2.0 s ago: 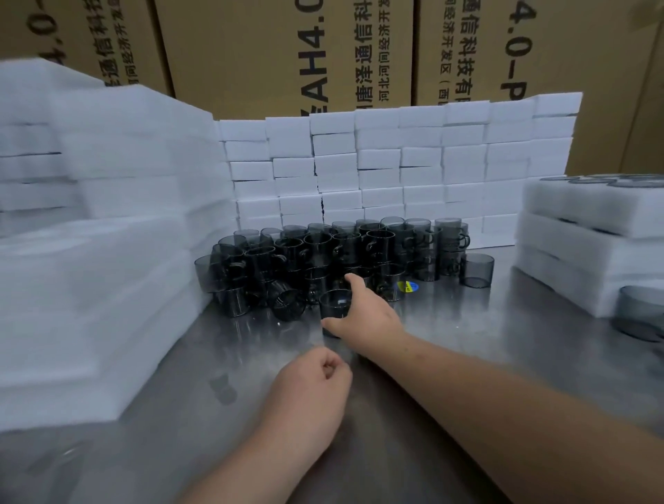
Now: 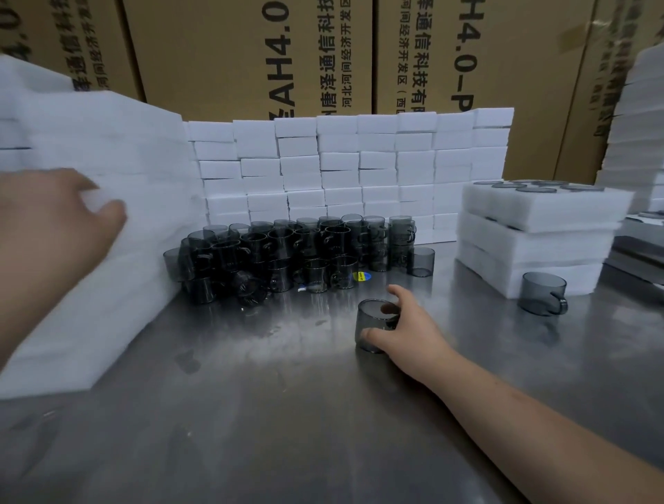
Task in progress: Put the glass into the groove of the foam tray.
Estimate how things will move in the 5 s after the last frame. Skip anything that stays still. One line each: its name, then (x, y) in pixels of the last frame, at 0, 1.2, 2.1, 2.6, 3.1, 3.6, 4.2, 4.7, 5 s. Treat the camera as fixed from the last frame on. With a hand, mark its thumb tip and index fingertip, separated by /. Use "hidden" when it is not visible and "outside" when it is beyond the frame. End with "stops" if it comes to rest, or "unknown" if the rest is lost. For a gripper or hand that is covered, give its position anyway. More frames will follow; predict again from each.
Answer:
smoky gray glass mug: (377, 325) (380, 279) (319, 330) (306, 323) (311, 321) (319, 306) (341, 290) (334, 305) (326, 305)
white foam tray with six grooves: (109, 260) (345, 332) (350, 329) stops
left hand: (135, 196)/(109, 198) (294, 345)/(310, 343) (356, 387)/(291, 266) (333, 372)/(293, 291) (322, 357)/(295, 281) (303, 326)/(312, 279) (313, 342)/(302, 278) (331, 355)/(299, 271) (325, 345)/(312, 275)
right hand: (360, 329)/(384, 280) (361, 297)/(415, 234) (313, 349)/(347, 263) (368, 286)/(345, 286) (329, 325)/(304, 326) (347, 307)/(299, 316) (360, 296)/(335, 296) (349, 316)/(337, 300) (331, 308)/(330, 304)

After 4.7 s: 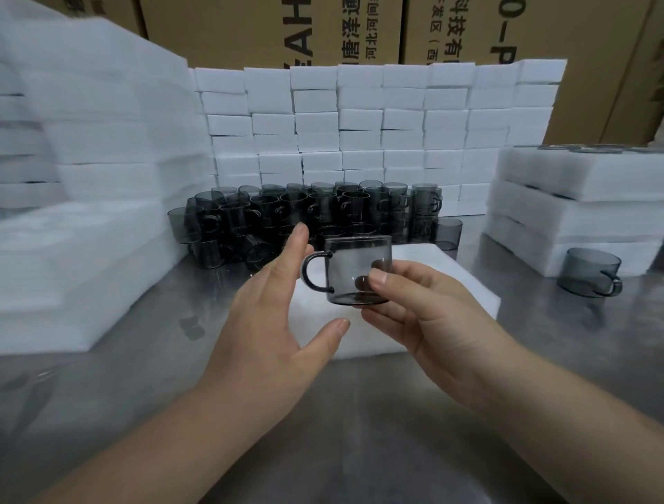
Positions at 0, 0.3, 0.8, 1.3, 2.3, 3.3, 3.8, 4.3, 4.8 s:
smoky gray glass mug: (358, 270) (348, 270) (342, 259) (335, 265) (382, 252) (335, 255) (325, 268) (325, 277) (326, 278)
left hand: (351, 327)/(319, 224) (346, 316)/(334, 231) (336, 302)/(327, 254) (323, 296)/(315, 267) (296, 278)/(286, 240) (307, 301)/(302, 266) (331, 328)/(307, 276) (333, 329)/(300, 266) (341, 336)/(301, 246)
right hand: (379, 282)/(360, 265) (357, 272)/(352, 269) (384, 279)/(359, 259) (367, 282)/(351, 268) (373, 279)/(380, 240) (301, 272)/(334, 204) (295, 284)/(315, 218) (297, 292)/(313, 226) (299, 287)/(319, 237)

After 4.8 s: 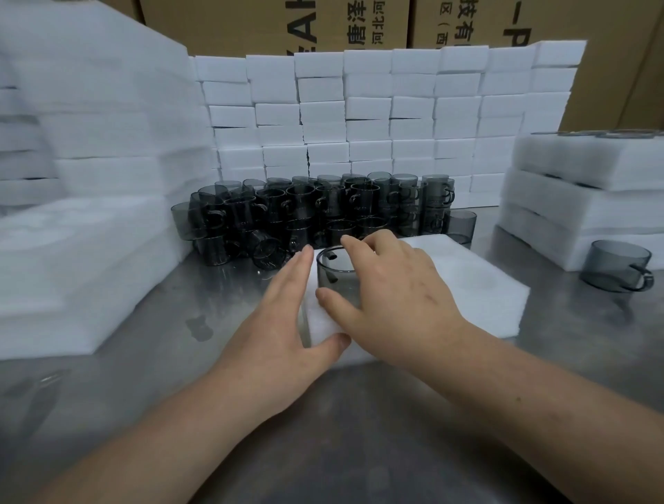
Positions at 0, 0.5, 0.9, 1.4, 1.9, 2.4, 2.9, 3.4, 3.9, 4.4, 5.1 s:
smoky gray glass mug: (341, 276) (342, 280) (342, 281) (343, 284) (343, 286) (343, 287) (344, 289) (343, 292) (345, 289) (344, 290) (334, 318)
white foam tray with six grooves: (410, 292) (410, 292) (410, 292) (410, 292) (410, 292) (410, 292) (410, 292) (410, 292) (410, 292) (408, 286) (369, 262)
left hand: (359, 338)/(316, 243) (355, 340)/(329, 242) (355, 342)/(333, 248) (356, 341)/(331, 251) (352, 339)/(332, 261) (354, 333)/(331, 260) (350, 338)/(327, 264) (350, 339)/(326, 275) (317, 269)/(302, 255) (333, 293)/(354, 289) (343, 315)/(312, 244)
right hand: (314, 287)/(332, 233) (318, 290)/(336, 255) (317, 292)/(335, 257) (351, 253)/(351, 281) (349, 264)/(333, 252) (350, 265)/(331, 244) (352, 267)/(333, 252) (354, 267)/(331, 251) (356, 272)/(336, 250) (348, 282)/(356, 242) (340, 307)/(335, 257)

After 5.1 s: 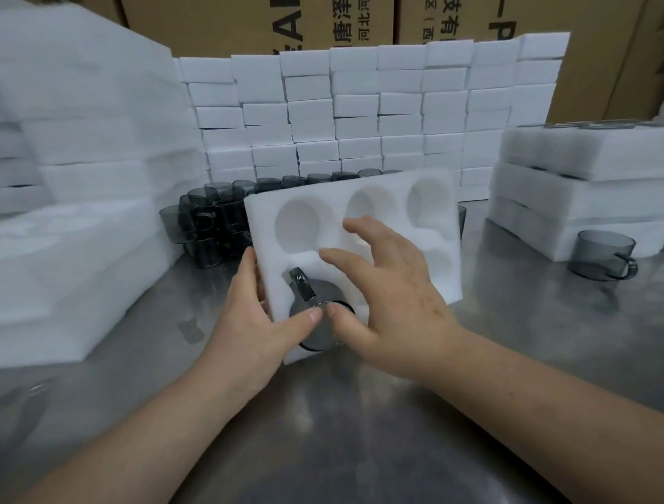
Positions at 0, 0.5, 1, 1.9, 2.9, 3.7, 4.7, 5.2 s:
smoky gray glass mug: (322, 316) (331, 323) (335, 322) (331, 303) (335, 292) (309, 295) (317, 309) (316, 302)
white foam tray with six grooves: (355, 260) (359, 258) (358, 258) (327, 247) (326, 247) (331, 255) (352, 260) (355, 259)
left hand: (330, 313)/(299, 243) (337, 333)/(280, 237) (346, 343)/(281, 233) (302, 285)/(284, 247) (303, 275)/(286, 241) (301, 284)/(278, 246) (305, 295)/(288, 238) (319, 286)/(295, 244)
right hand: (328, 305)/(322, 255) (339, 278)/(339, 267) (337, 280)/(342, 274) (292, 322)/(315, 255) (299, 309)/(318, 231) (314, 290)/(330, 231) (332, 282)/(330, 244) (330, 276)/(334, 250)

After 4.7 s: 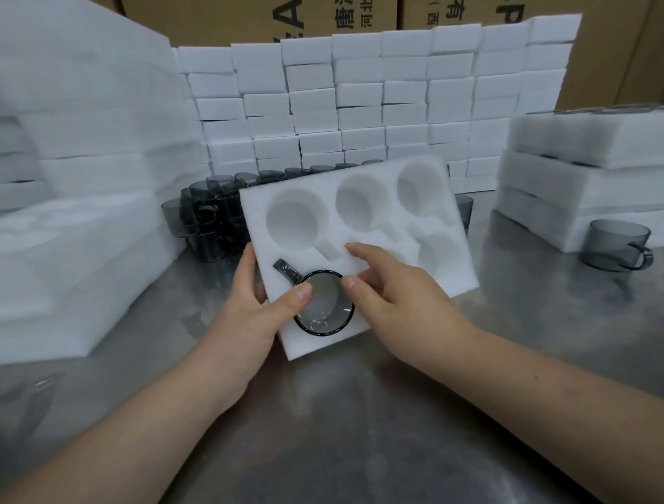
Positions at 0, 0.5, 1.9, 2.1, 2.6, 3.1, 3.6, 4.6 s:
smoky gray glass mug: (323, 302) (321, 295) (311, 277) stops
white foam tray with six grooves: (358, 251) (361, 250) (382, 278) stops
smoky gray glass mug: hidden hidden (259, 243) (259, 243) (259, 243) (263, 242) (252, 180) (341, 238)
left hand: (311, 288)/(293, 230) (325, 279)/(299, 235) (261, 264)/(286, 290) (240, 265)/(268, 278) (245, 241)/(237, 212) (235, 239)/(249, 226) (225, 197)/(241, 172) (305, 274)/(292, 209)
right hand: (338, 274)/(335, 236) (336, 268)/(339, 242) (326, 308)/(311, 275) (331, 310)/(319, 284) (333, 306)/(323, 289) (332, 307)/(325, 289) (331, 298)/(323, 274) (321, 282)/(374, 188)

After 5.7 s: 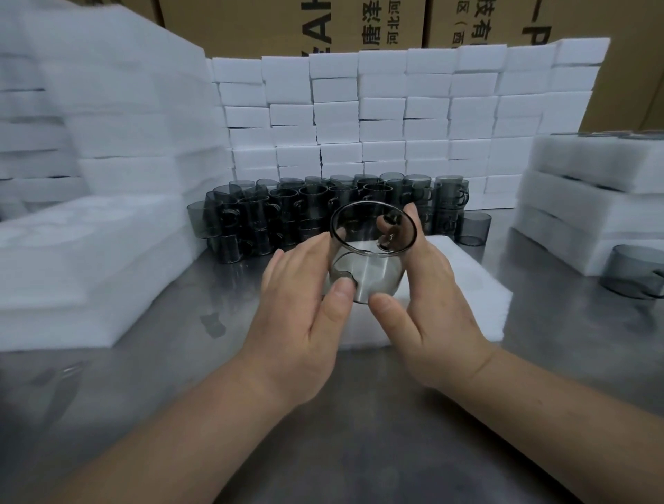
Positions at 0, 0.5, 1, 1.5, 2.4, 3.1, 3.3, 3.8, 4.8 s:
smoky gray glass mug: (370, 250) (366, 247) (350, 242) (347, 244) (345, 257) (344, 245) (343, 236) (340, 240) (392, 252)
left hand: (346, 267)/(363, 222) (370, 277)/(362, 238) (373, 286)/(334, 236) (353, 283)/(314, 223) (352, 285)/(328, 203) (353, 279)/(316, 218) (362, 272)/(314, 216) (363, 265)/(318, 225) (372, 317)/(345, 267)
right hand: (370, 279)/(387, 209) (375, 269)/(359, 229) (371, 270)/(356, 263) (380, 263)/(369, 279) (379, 260)/(366, 246) (377, 265)/(366, 213) (367, 275)/(374, 210) (362, 279)/(389, 200) (384, 253)/(394, 213)

